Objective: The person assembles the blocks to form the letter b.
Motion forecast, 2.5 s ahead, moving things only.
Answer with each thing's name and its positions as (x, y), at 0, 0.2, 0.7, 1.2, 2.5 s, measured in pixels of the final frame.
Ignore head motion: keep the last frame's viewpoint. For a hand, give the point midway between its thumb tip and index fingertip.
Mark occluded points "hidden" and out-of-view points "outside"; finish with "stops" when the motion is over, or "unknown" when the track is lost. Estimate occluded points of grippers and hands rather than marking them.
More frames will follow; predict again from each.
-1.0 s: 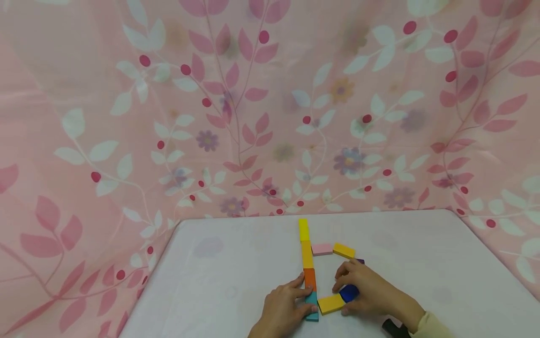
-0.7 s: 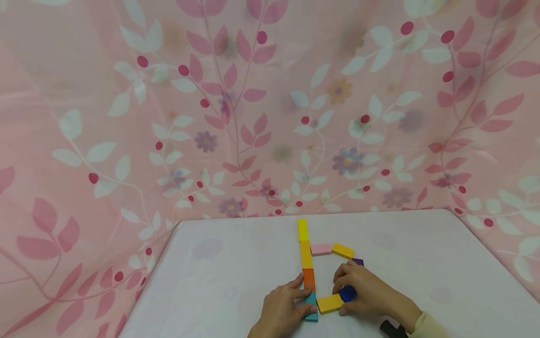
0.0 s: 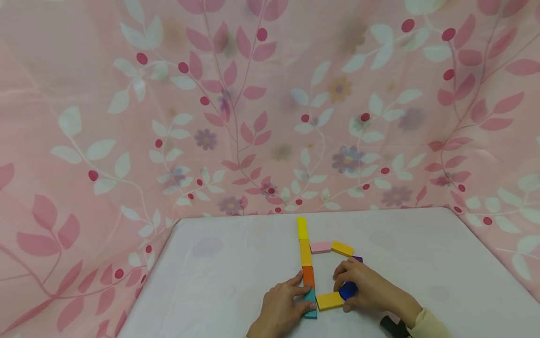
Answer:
left hand: (315, 298) (315, 299) (316, 299) (316, 300) (274, 264)
right hand: (335, 303) (339, 283) (360, 267) (359, 269) (367, 262)

